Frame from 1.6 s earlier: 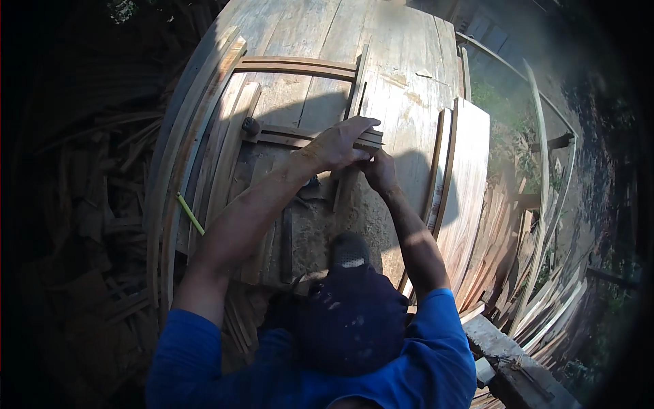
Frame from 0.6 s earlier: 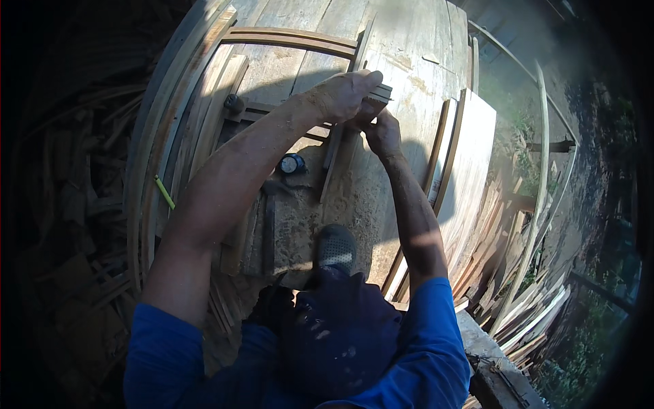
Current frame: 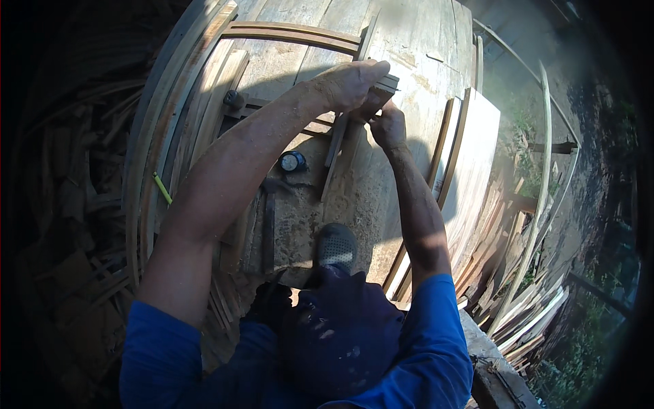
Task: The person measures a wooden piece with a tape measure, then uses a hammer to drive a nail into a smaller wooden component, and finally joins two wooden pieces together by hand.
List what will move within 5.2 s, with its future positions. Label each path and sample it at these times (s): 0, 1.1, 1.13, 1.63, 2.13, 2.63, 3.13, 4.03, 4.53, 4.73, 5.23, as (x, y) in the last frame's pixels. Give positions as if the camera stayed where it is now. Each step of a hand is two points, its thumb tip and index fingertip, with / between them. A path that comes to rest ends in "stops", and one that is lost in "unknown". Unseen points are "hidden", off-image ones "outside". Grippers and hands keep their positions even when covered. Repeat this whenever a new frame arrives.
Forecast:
short slotted wooden block: (376, 97) (382, 82) (382, 81) (390, 60) (428, 59) (183, 202) (111, 315) (93, 328) (109, 351) stops
yellow measuring tape strip: (163, 190) (163, 190) (163, 190) (163, 190) (163, 190) (163, 190) (189, 204) (76, 333) (119, 380) (120, 385) (124, 388)
left hand: (367, 86)/(381, 72) (370, 73)/(383, 57) (371, 73)/(383, 57) (382, 49)/(394, 32) (418, 53)/(433, 38) (167, 234)/(196, 202) (108, 325)/(106, 302) (85, 331)/(89, 316) (91, 346)/(103, 337) (90, 354)/(100, 344) (91, 354)/(104, 337)
right hand: (370, 114)/(368, 97) (374, 98)/(376, 80) (375, 98)/(378, 81) (383, 79)/(387, 65) (410, 70)/(411, 61) (194, 244)/(199, 221) (198, 221)/(187, 196) (97, 362)/(83, 345) (147, 399)/(142, 391) (151, 403)/(144, 395) (157, 403)/(150, 397)

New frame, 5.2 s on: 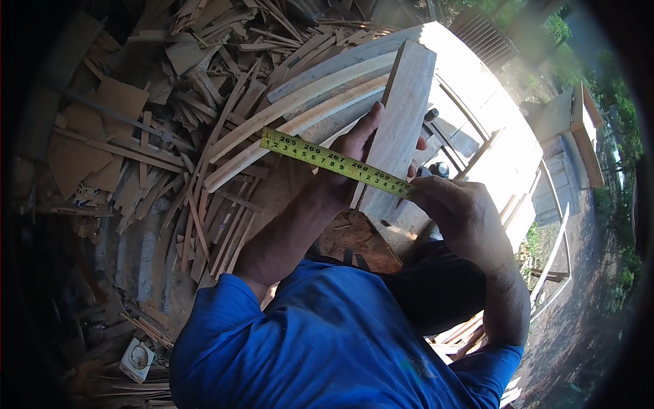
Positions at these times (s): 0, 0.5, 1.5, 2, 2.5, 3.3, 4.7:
short slotted wooden block: (395, 131) (399, 129) (398, 123) (371, 126) (373, 135) (492, 195) (491, 171)
yellow measuring tape strip: (337, 164) (337, 161) (382, 87) (398, 61) (419, 115) stops
left hand: (370, 100)/(415, 119) (373, 99)/(417, 118) (376, 92)/(417, 111) (353, 105)/(389, 119) (369, 140)/(381, 141) (500, 194)/(500, 181) (497, 173)/(502, 164)

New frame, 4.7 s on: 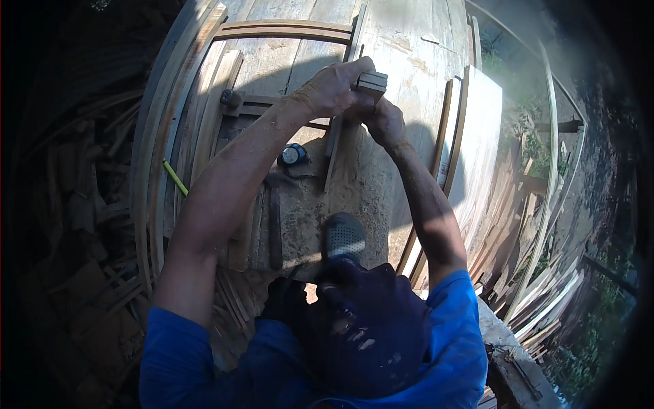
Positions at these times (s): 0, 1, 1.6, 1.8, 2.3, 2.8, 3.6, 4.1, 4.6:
short slotted wooden block: (368, 92) (374, 78) (379, 64) (380, 57) (384, 41) (415, 59) (369, 120) (370, 97) (372, 86)
left hand: (371, 99)/(370, 74) (371, 76)/(373, 56) (367, 62)/(381, 35) (367, 56)/(380, 29) (369, 35)/(383, 18) (425, 67)/(424, 22) (379, 136)/(385, 92) (374, 104)/(370, 78) (372, 91)/(375, 68)
right hand: (357, 109)/(364, 102) (367, 99)/(371, 87) (373, 89)/(376, 73) (374, 83)/(377, 67) (378, 58)/(379, 43) (396, 72)/(404, 65) (358, 140)/(362, 126) (361, 115)/(371, 112) (363, 108)/(366, 97)

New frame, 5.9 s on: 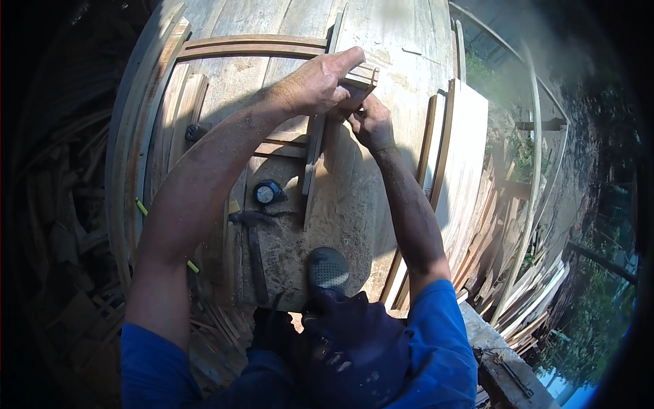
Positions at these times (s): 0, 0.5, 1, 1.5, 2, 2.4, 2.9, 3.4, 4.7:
short slotted wooden block: (356, 90) (359, 54) (399, 103) (370, 179) (345, 170) (348, 139) (349, 123) (351, 115) (359, 79)
left hand: (344, 91)/(359, 61) (346, 54)/(360, 32) (390, 114)/(381, 45) (376, 171)/(368, 127) (349, 186)/(354, 154) (345, 150)/(353, 116) (349, 131)/(354, 101) (354, 122)/(358, 95) (334, 77)/(362, 51)
right hand: (348, 111)/(350, 98) (357, 79)/(357, 64) (407, 90)/(409, 75) (360, 207)/(368, 173) (337, 174)/(338, 161) (338, 150)/(341, 138) (338, 136)/(344, 125) (347, 133)/(347, 119) (354, 102)/(353, 85)

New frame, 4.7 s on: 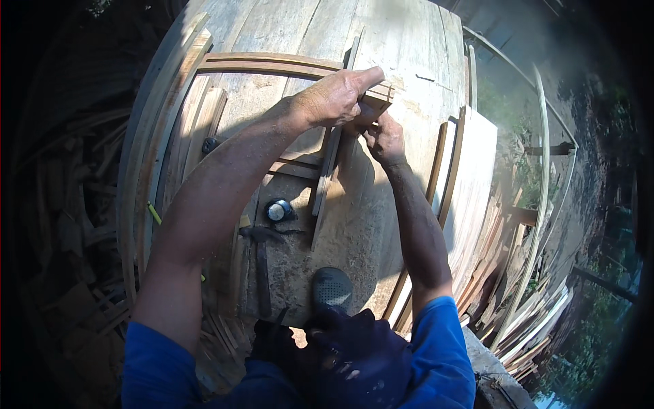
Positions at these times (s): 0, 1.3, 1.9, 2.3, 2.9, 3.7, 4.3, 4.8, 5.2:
short slotted wooden block: (372, 106) (277, 266) (277, 287) stops
short slotted wooden block: (235, 268) (235, 268) (253, 251) (244, 236) (338, 213) (351, 160) (358, 135) (359, 130) (362, 125)
left hand: (348, 103)/(376, 78) (232, 264)/(204, 239) (234, 292)/(244, 262) (228, 284)/(243, 246) (327, 258)/(317, 203) (348, 184)/(359, 153) (353, 152)/(369, 123) (352, 139)/(375, 120) (354, 127)/(377, 115)
right hand: (366, 127)/(366, 111) (277, 280)/(275, 269) (287, 277)/(289, 263) (277, 294)/(268, 273) (322, 274)/(327, 238) (342, 182)/(349, 168) (352, 158)/(355, 146) (354, 155)/(362, 139) (355, 150)/(364, 134)

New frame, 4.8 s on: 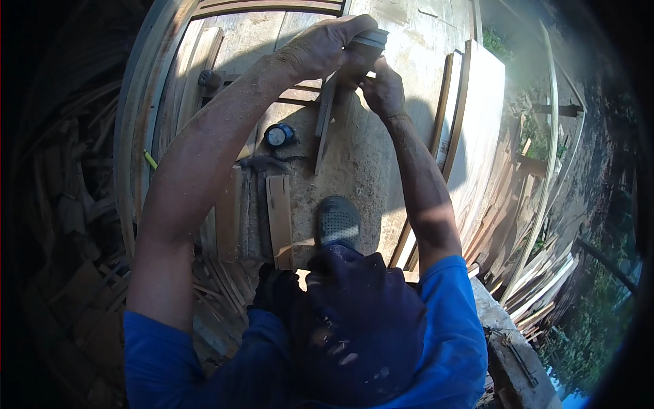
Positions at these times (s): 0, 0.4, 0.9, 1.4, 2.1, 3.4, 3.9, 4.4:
short slotted wooden block: (363, 53) (365, 48) (366, 38) (366, 17) outside (359, 72) (361, 54) (365, 45)
left hand: (355, 51)/(379, 31) (357, 41)/(381, 28) (343, 29)/(380, 10) (346, 12)/outside (404, 7)/outside (362, 88)/(360, 53) (366, 69)/(360, 39) (368, 59)/(367, 30)
right hand: (358, 77)/(366, 61) (359, 72)/(367, 56) (363, 64)/(369, 49) (366, 49)/(374, 33) (390, 22)/(399, 12) (351, 92)/(357, 77) (351, 81)/(360, 66) (359, 74)/(364, 59)

